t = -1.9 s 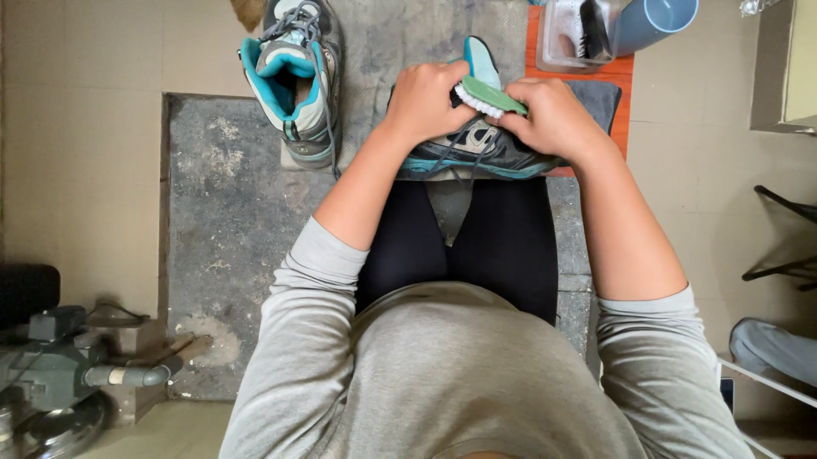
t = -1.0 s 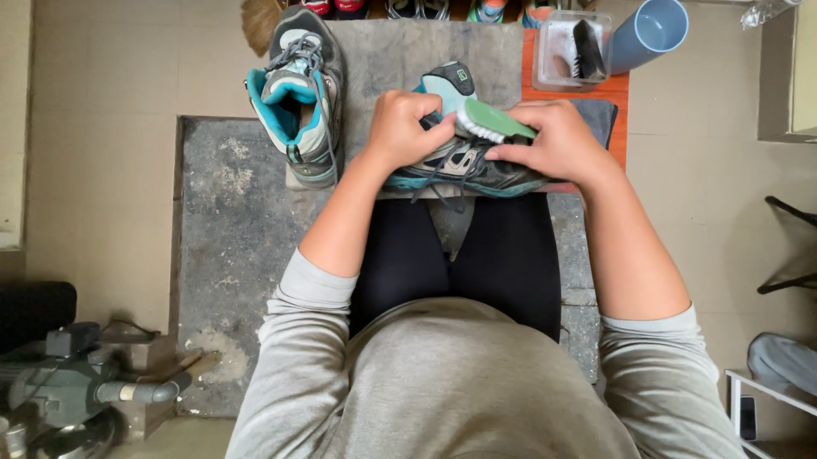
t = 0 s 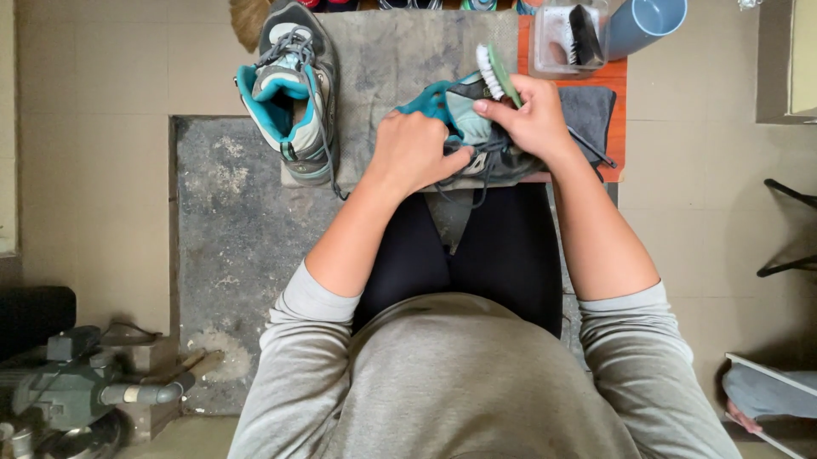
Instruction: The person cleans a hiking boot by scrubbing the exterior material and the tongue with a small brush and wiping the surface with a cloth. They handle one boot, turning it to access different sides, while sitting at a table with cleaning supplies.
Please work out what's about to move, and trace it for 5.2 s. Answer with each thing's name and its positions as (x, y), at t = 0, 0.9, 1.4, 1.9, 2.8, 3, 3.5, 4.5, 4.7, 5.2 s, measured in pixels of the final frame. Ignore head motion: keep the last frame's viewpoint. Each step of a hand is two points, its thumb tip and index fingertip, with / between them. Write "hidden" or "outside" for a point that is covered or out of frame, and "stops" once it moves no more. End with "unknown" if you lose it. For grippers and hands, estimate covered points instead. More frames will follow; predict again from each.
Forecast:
gray and teal hiking boot: (472, 138) (477, 131) (473, 130) (477, 137) (489, 137) (490, 130) (484, 116) (476, 92) (475, 89) (468, 87)
green brush with white bristles: (502, 79) (529, 79) (496, 66) (497, 63) (638, 33) (586, 38) (557, 50) (509, 115) (497, 114) (489, 111)
left hand: (468, 149)/(428, 156) (497, 166)/(468, 144) (479, 167)/(444, 137) (484, 172)/(457, 162) (496, 120)/(497, 142) (491, 109)/(498, 136) (481, 90)/(488, 99) (462, 61)/(445, 99) (459, 60)/(451, 94) (447, 63)/(449, 99)
right hand: (476, 103)/(515, 111) (489, 106)/(512, 113) (472, 89)/(499, 93) (475, 96)/(515, 99) (594, 57)/(598, 63) (586, 49)/(605, 40) (571, 57)/(568, 54) (515, 131)/(519, 110) (502, 131)/(509, 113) (497, 129)/(500, 112)

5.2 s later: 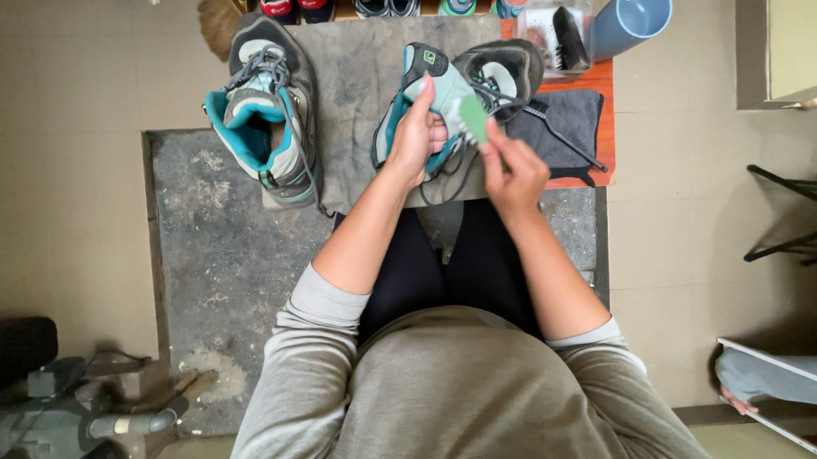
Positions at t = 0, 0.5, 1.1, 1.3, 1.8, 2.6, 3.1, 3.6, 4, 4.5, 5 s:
gray and teal hiking boot: (454, 102) (441, 90) (437, 91) (437, 94) (434, 95) (439, 95) (437, 91) (430, 92) (424, 93) (425, 87) (421, 84)
green brush with white bristles: (477, 125) (463, 121) (473, 106) (479, 105) (455, 128) (482, 115) (457, 145) (453, 120) (449, 113) (435, 113) (429, 108)
left hand: (431, 79)/(435, 115) (406, 82)/(444, 98) (403, 81)/(412, 117) (399, 85)/(440, 119) (394, 86)/(434, 123) (400, 96)/(432, 121) (403, 85)/(436, 114) (399, 81)/(431, 114) (392, 70)/(429, 111) (388, 75)/(435, 107) (389, 73)/(430, 103)
right hand: (487, 143)/(489, 125) (472, 138)/(474, 118) (484, 121)/(487, 103) (491, 121)/(493, 104) (464, 143)/(467, 126) (485, 130)/(488, 103) (448, 157)/(454, 126) (453, 132)/(454, 100) (449, 126)/(451, 93) (434, 129)/(434, 93) (427, 122)/(430, 90)

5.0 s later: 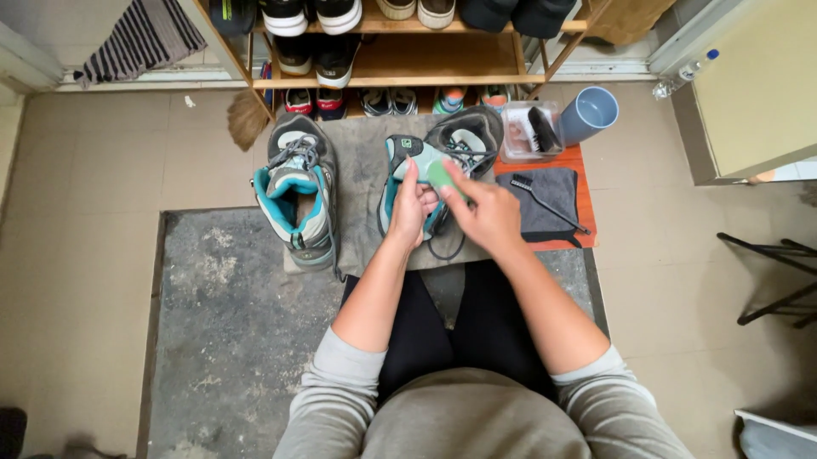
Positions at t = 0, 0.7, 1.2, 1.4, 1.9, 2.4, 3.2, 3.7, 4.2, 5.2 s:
green brush with white bristles: (444, 181) (472, 162) (475, 178) (454, 203) (455, 204) (470, 181) (470, 177) (480, 171) (475, 174) (448, 195)
right hand: (443, 192)/(445, 168) (471, 174)/(472, 148) (475, 190)/(475, 164) (460, 215)/(453, 192) (459, 214)/(450, 193) (471, 194)/(464, 168) (468, 189)/(463, 165) (482, 185)/(479, 160) (474, 189)/(472, 163) (450, 208)/(445, 183)

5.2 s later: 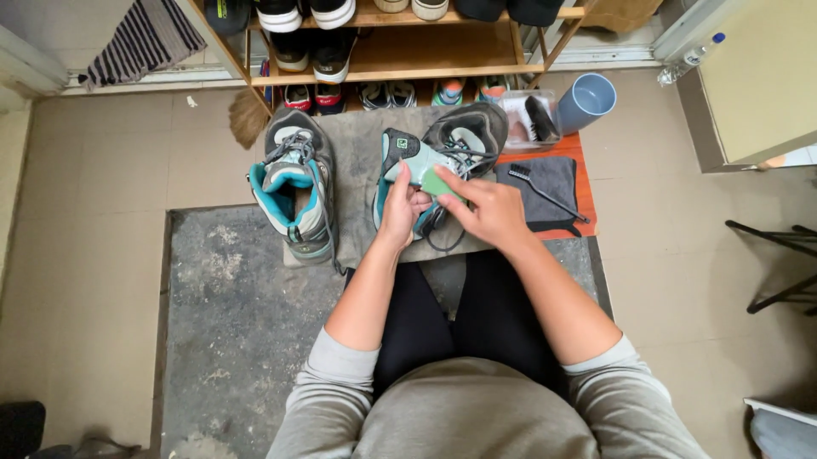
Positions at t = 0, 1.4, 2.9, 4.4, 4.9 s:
green brush with white bristles: (440, 186) (449, 160) (453, 162) (451, 172) (530, 150)
left hand: (405, 163)/(428, 177) (393, 158)/(447, 172) (392, 171)/(453, 184) (405, 178)/(452, 184) (376, 174)/(432, 177)
right hand: (443, 199)/(437, 174) (446, 173)/(448, 143) (457, 170)/(452, 146) (454, 184)/(455, 155) (531, 162)/(531, 154)

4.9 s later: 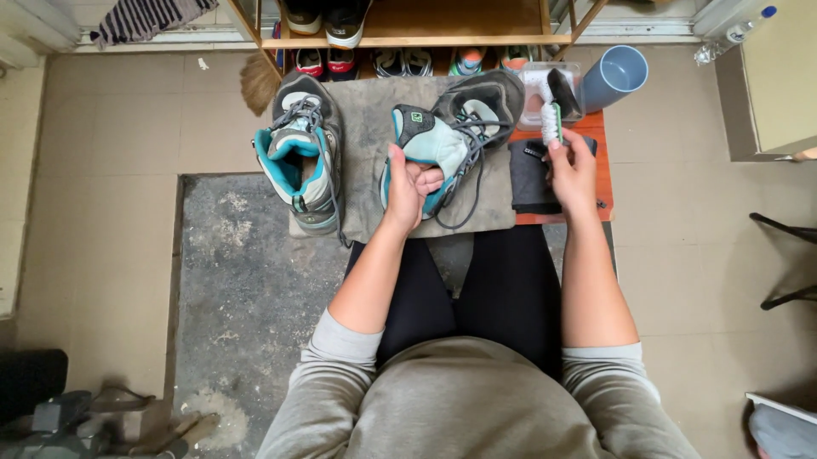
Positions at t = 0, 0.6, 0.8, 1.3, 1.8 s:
gray and teal hiking boot: (449, 140) (447, 140) (444, 141) (442, 148) (433, 147)
green brush with white bristles: (554, 128) (501, 158) (515, 169) stops
thin black brush: (539, 153) (539, 153) (539, 153) (576, 178) (548, 179)
left hand: (388, 146)/(447, 153) (457, 168)/(445, 150) (451, 171)/(439, 149) (449, 189)/(437, 163) (432, 197)/(424, 171)
right hand: (554, 141)/(555, 132) (509, 173)/(509, 148) (547, 152)/(552, 138) (566, 191)/(573, 189) (583, 176)/(576, 168)

